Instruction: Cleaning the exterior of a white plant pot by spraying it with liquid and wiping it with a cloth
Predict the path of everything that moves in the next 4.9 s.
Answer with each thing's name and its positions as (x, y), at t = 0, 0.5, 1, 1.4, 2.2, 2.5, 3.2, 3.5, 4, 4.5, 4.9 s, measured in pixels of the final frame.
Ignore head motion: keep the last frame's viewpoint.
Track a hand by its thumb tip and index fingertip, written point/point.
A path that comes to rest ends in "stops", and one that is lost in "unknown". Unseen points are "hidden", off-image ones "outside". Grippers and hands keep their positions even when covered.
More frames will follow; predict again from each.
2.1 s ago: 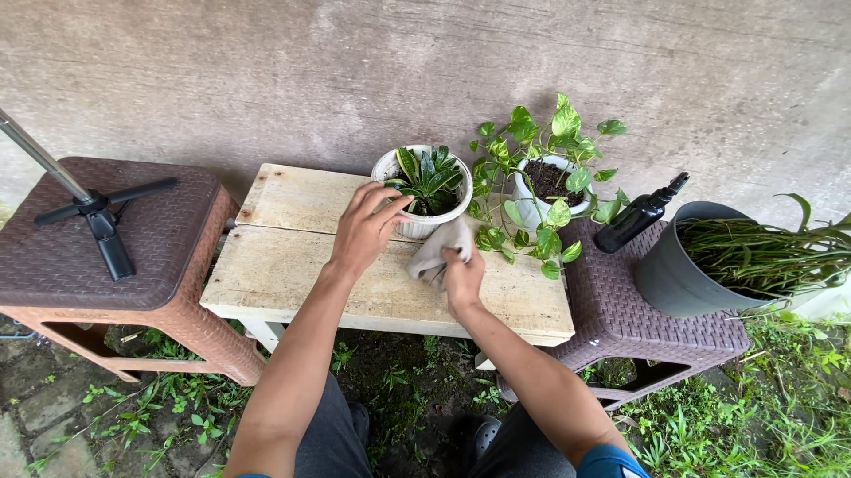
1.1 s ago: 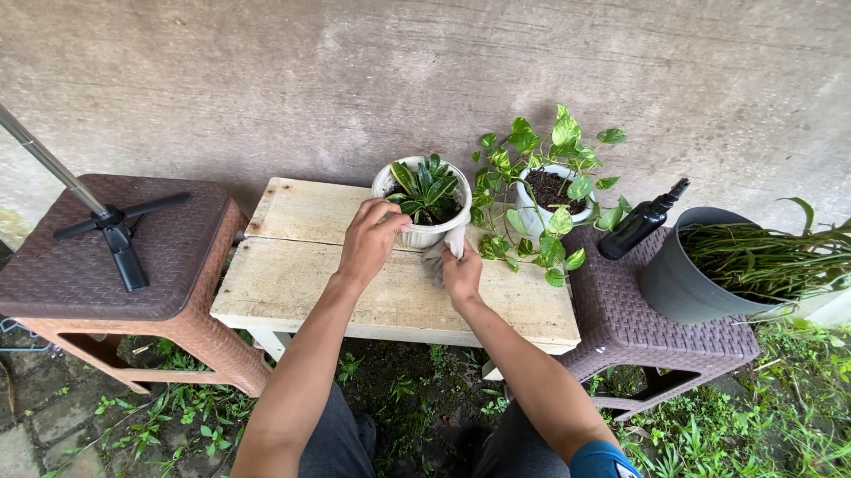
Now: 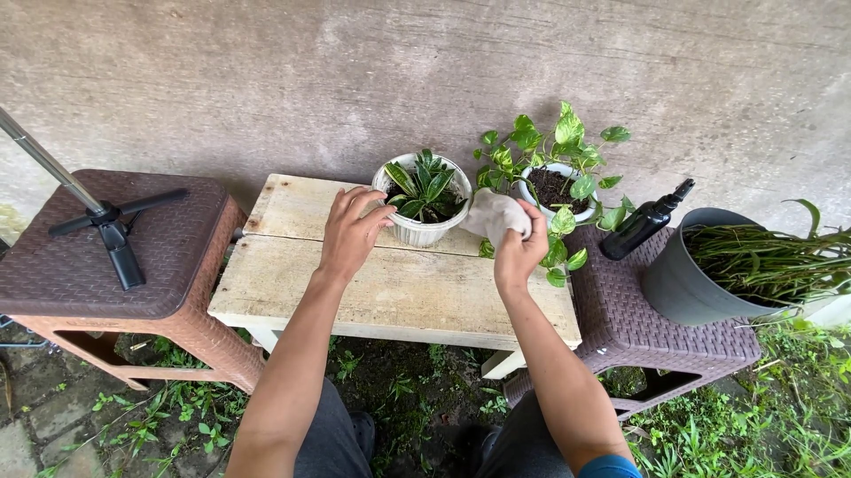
light grey cloth: (495, 215) (456, 221) (465, 222) (455, 231) (471, 224) (468, 224) (471, 225) (449, 240) (472, 225) (462, 230) (456, 237)
left hand: (392, 221)/(394, 210) (401, 226)/(399, 221) (400, 226)/(398, 220) (399, 225)/(398, 220) (432, 235)/(432, 224) (436, 233)/(433, 228) (400, 225)/(397, 213) (397, 224)/(397, 219) (399, 226)/(393, 194) (377, 199)/(364, 187) (384, 202)/(366, 187)
right hand: (512, 223)/(517, 201) (447, 243)/(454, 215) (459, 247)/(462, 209) (448, 252)/(450, 225) (469, 243)/(470, 216) (462, 243)/(466, 220) (469, 246)/(480, 207) (433, 261)/(437, 240) (470, 230)/(486, 204) (458, 230)/(454, 223) (456, 232)/(453, 230)

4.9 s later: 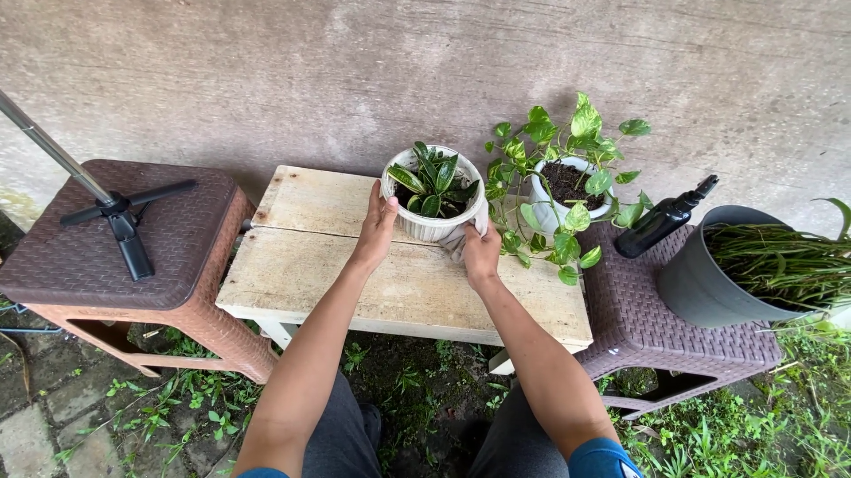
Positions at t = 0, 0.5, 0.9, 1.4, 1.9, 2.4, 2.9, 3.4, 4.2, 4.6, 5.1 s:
white pot with snake plant: (432, 193) (433, 194) (433, 192) (434, 192) (433, 192) (406, 190) (348, 190) (309, 189) (268, 161) stops
light grey cloth: (467, 230) (459, 253) (466, 264) (452, 264) (448, 262) (431, 259) (390, 259) (367, 246) (330, 219) stops
left hand: (394, 193)/(376, 178) (397, 194)/(380, 178) (389, 192)/(389, 179) (388, 188)/(384, 179) (385, 193)/(380, 183) (361, 191)/(355, 182) (305, 198)/(298, 189) (278, 198)/(261, 189) (242, 178)/(221, 165) (240, 179)/(224, 169) (254, 196)/(244, 181)
right hand: (467, 225)/(464, 223) (468, 251)/(464, 246) (492, 253)/(493, 207) (476, 257)/(484, 199) (471, 257)/(483, 194) (451, 253)/(458, 190) (402, 254)/(400, 188) (379, 233)/(369, 183) (335, 200)/(323, 154) stops

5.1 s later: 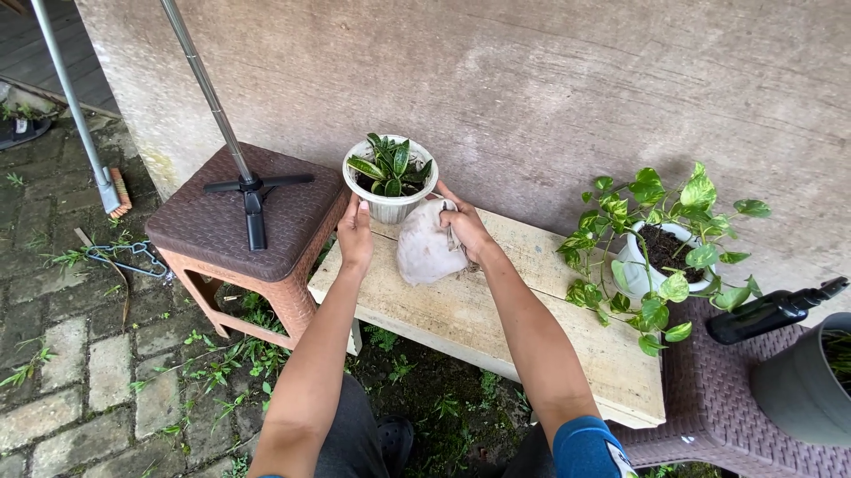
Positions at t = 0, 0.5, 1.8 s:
light grey cloth: (429, 243) (432, 242) (497, 257)
left hand: (364, 206)/(358, 190) (373, 220)/(370, 194) (483, 246)/(476, 247)
right hand: (442, 229)/(438, 182) (446, 229)/(440, 183) (521, 227)/(521, 221)

